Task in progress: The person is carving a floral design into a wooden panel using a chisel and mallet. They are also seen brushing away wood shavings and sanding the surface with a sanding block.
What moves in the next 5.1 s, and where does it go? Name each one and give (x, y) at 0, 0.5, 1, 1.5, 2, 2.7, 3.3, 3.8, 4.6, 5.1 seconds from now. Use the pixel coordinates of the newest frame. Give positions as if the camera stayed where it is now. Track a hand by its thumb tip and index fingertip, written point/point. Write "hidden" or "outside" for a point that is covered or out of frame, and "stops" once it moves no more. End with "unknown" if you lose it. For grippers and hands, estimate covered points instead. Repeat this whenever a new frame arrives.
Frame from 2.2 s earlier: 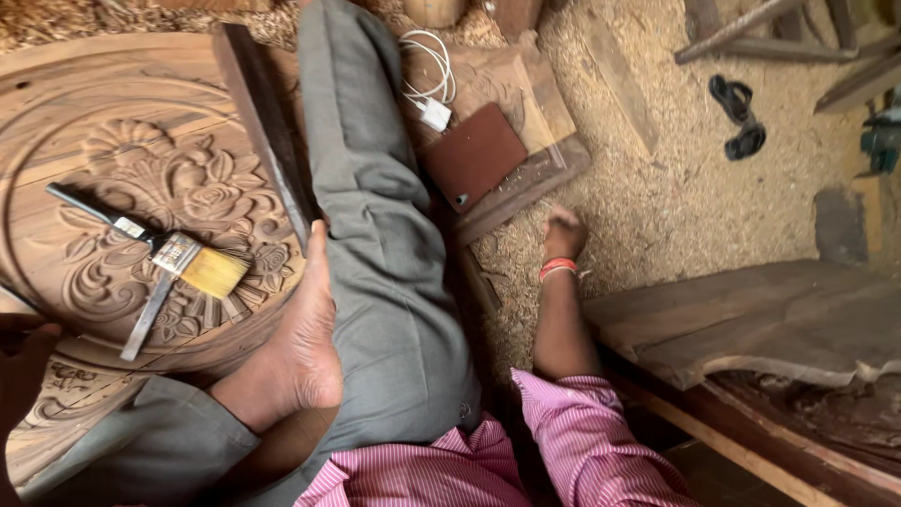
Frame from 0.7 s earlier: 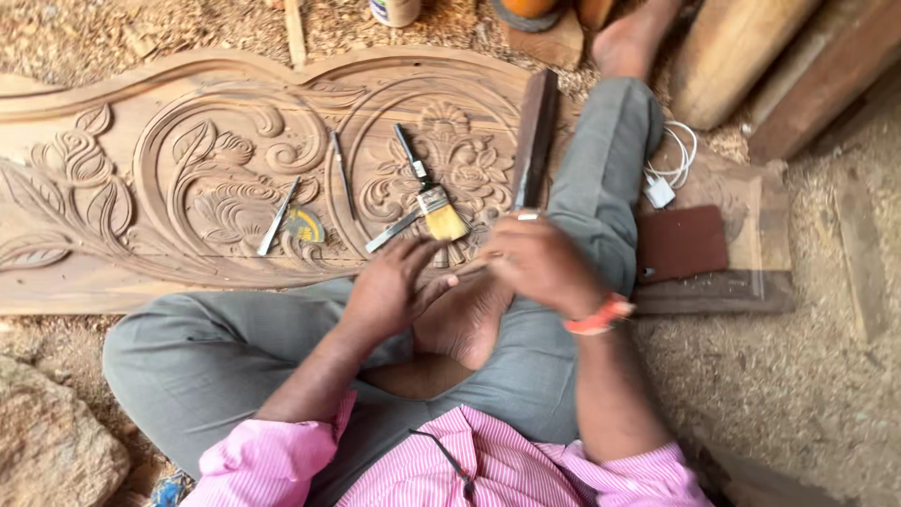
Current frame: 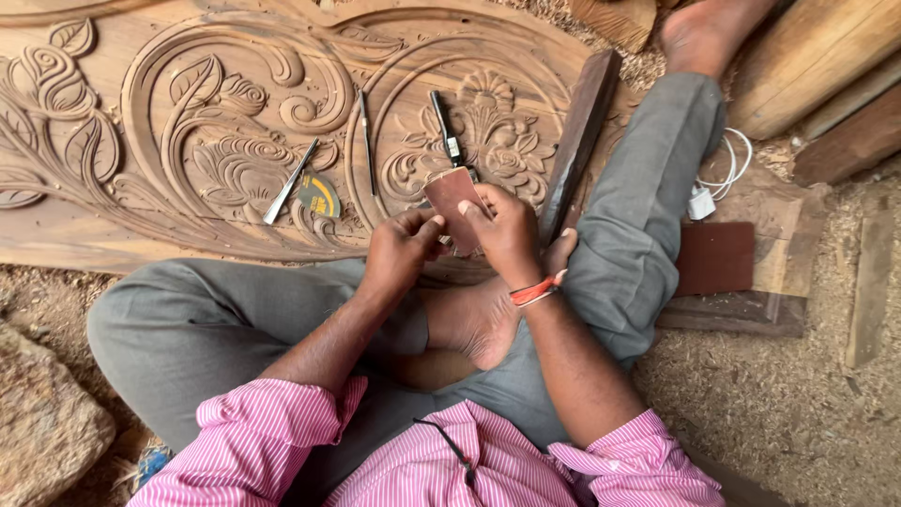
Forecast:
paintbrush with black handle and yellow bristles: (453, 149) (453, 149) (462, 150) (396, 124) (282, 163) (301, 187) stops
flat steel chisel: (418, 207) (418, 207) (418, 207) (418, 207) (418, 207) (440, 196) (435, 191) (417, 187) stops
folded reddish-brown sandpaper: (456, 206) (449, 201) (585, 159) (634, 153) (507, 183) (483, 158) (462, 157) (455, 156) (451, 160) (462, 161)
left hand: (438, 221)/(446, 219) (427, 220)/(438, 212) (504, 207)/(487, 158) (410, 178)/(415, 151) (325, 177)/(328, 171) (401, 215)/(398, 207) (409, 209)/(406, 198) (395, 204)/(393, 204) (406, 207)/(378, 208) (406, 209)/(379, 207)
right hand: (464, 205)/(467, 196) (447, 230)/(458, 182) (576, 172)/(564, 158) (632, 168)/(642, 142) (500, 180)/(512, 179) (476, 163)/(496, 153) (443, 156)/(456, 149) (449, 161)/(462, 150) (447, 166)/(452, 155) (455, 167)/(460, 156)

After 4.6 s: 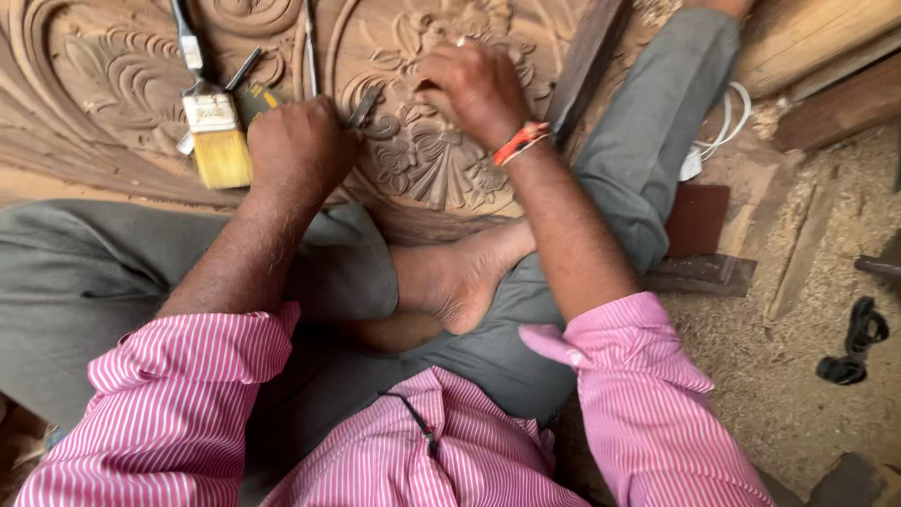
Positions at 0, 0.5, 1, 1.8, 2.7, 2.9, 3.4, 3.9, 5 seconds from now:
flat steel chisel: (360, 111) (368, 117) (354, 114) (352, 124) (327, 102) (331, 97) (332, 98) (311, 106) (311, 106)
folded reddish-brown sandpaper: (428, 87) (440, 89) (442, 92) (444, 97) (459, 94) (457, 106) (454, 135) (451, 166) (405, 123)
left hand: (362, 140)/(323, 136) (362, 143)/(325, 135) (359, 144)/(324, 140) (350, 147)/(316, 147) (338, 132)/(307, 148) (344, 135)/(314, 142) (349, 137)/(320, 142) (447, 171)/(434, 171) (426, 151)/(387, 91)
right hand: (422, 94)/(431, 80) (430, 96)/(437, 81) (409, 95)/(427, 71) (421, 105)/(431, 93) (447, 107)/(454, 89) (416, 126)/(425, 110) (430, 115)/(426, 94) (462, 145)/(461, 119) (417, 178)/(420, 164)

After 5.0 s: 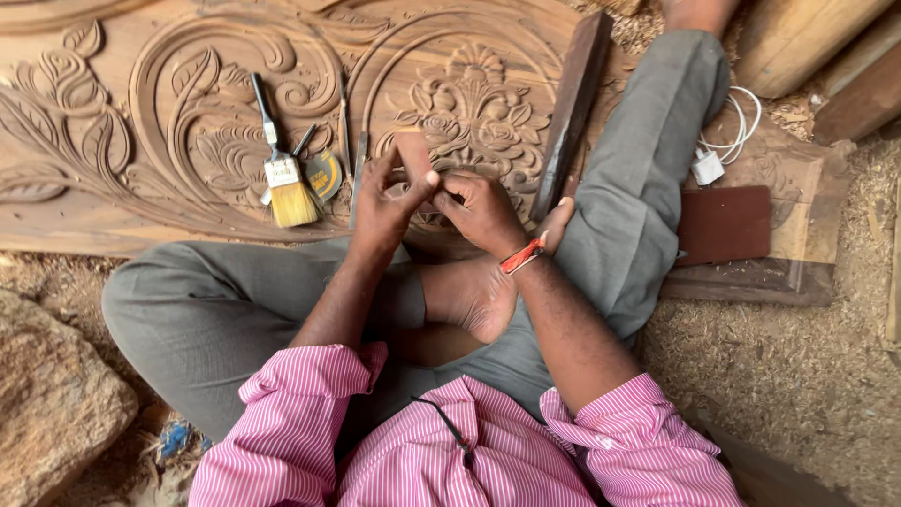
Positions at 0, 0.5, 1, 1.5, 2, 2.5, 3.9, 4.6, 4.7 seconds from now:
folded reddish-brown sandpaper: (415, 159) (423, 146) (427, 147) (443, 168) (444, 184) (442, 179) (456, 208) (449, 166) (453, 167)
left hand: (432, 176)/(405, 141) (413, 161)/(418, 137) (421, 165)/(426, 143) (418, 171)/(416, 165) (388, 145)/(418, 151) (407, 167)/(402, 142) (437, 183)/(435, 169) (425, 170)/(420, 169) (426, 169)/(420, 169)
right hand: (426, 197)/(433, 188) (421, 193)/(423, 157) (430, 202)/(438, 140) (468, 170)/(464, 150) (477, 176)/(468, 162) (451, 171)/(455, 159) (458, 163)/(449, 166) (467, 158)/(461, 155) (467, 156)/(460, 154)

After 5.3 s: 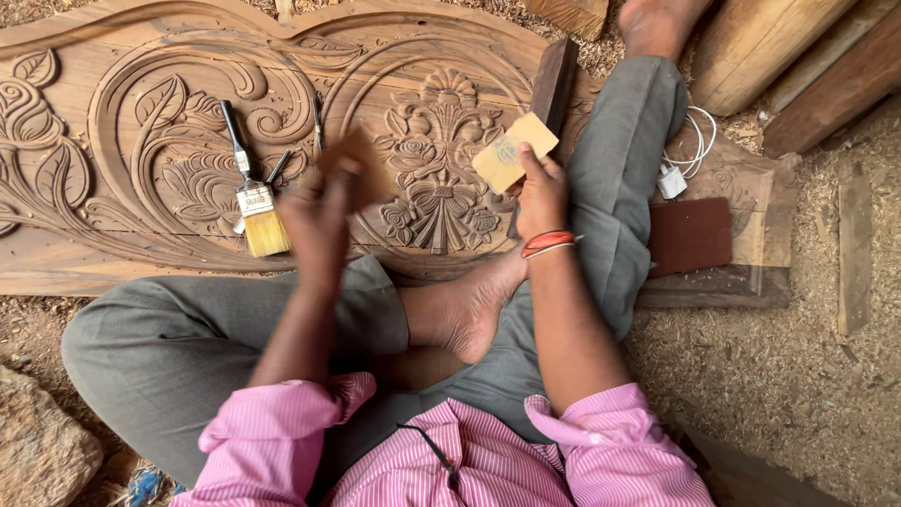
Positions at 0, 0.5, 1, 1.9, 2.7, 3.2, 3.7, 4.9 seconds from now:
folded reddish-brown sandpaper: (514, 152) (456, 175) (417, 191) (413, 187) (400, 200) (403, 218) hidden hidden
tan-backed sandpaper half: (358, 170) (205, 171) (218, 189) stops
left hand: (345, 164)/(347, 163) (204, 170)/(138, 189) (409, 190)/(408, 174) (394, 189)/(394, 172) (391, 187)/(394, 179) (407, 216)/(397, 211) (408, 220)/(397, 222) (405, 218)/(388, 218)
right hand: (527, 148)/(516, 144) (470, 167)/(462, 145) (445, 207)/(417, 172) (441, 193)/(426, 184) (429, 202)/(432, 172) (502, 165)/(501, 150) (501, 163)/(499, 145) (491, 179)/(489, 166)

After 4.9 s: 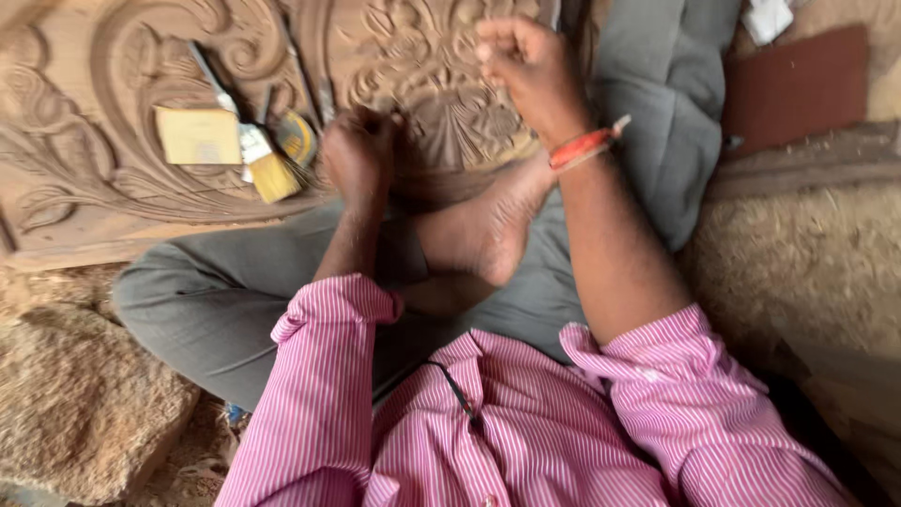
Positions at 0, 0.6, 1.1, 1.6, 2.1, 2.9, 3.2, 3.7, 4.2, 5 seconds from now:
left hand: (394, 123)/(377, 125) (383, 128)/(373, 135) (395, 140)/(372, 149) (398, 132)/(380, 137) (411, 139)/(392, 144) (383, 111)/(387, 120) (324, 91)/(336, 98) (392, 134)/(396, 140) (368, 110)/(361, 117) (367, 115)/(365, 120)
right hand: (480, 51)/(478, 31) (485, 69)/(481, 52) (470, 60)/(468, 40) (467, 87)/(464, 65) (473, 68)/(468, 43) (383, 167)/(372, 97) (406, 128)/(393, 115) (407, 141)/(411, 144) (414, 140)/(414, 142) (444, 103)/(436, 94)

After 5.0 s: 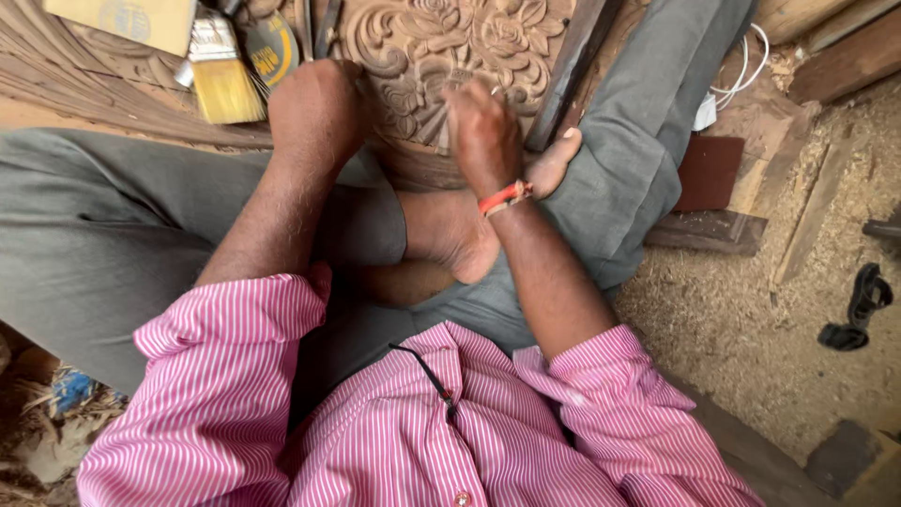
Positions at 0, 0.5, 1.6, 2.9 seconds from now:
right hand: (451, 104)/(445, 92) (460, 95)/(451, 90) (452, 115)/(451, 113) (454, 112)/(445, 109)

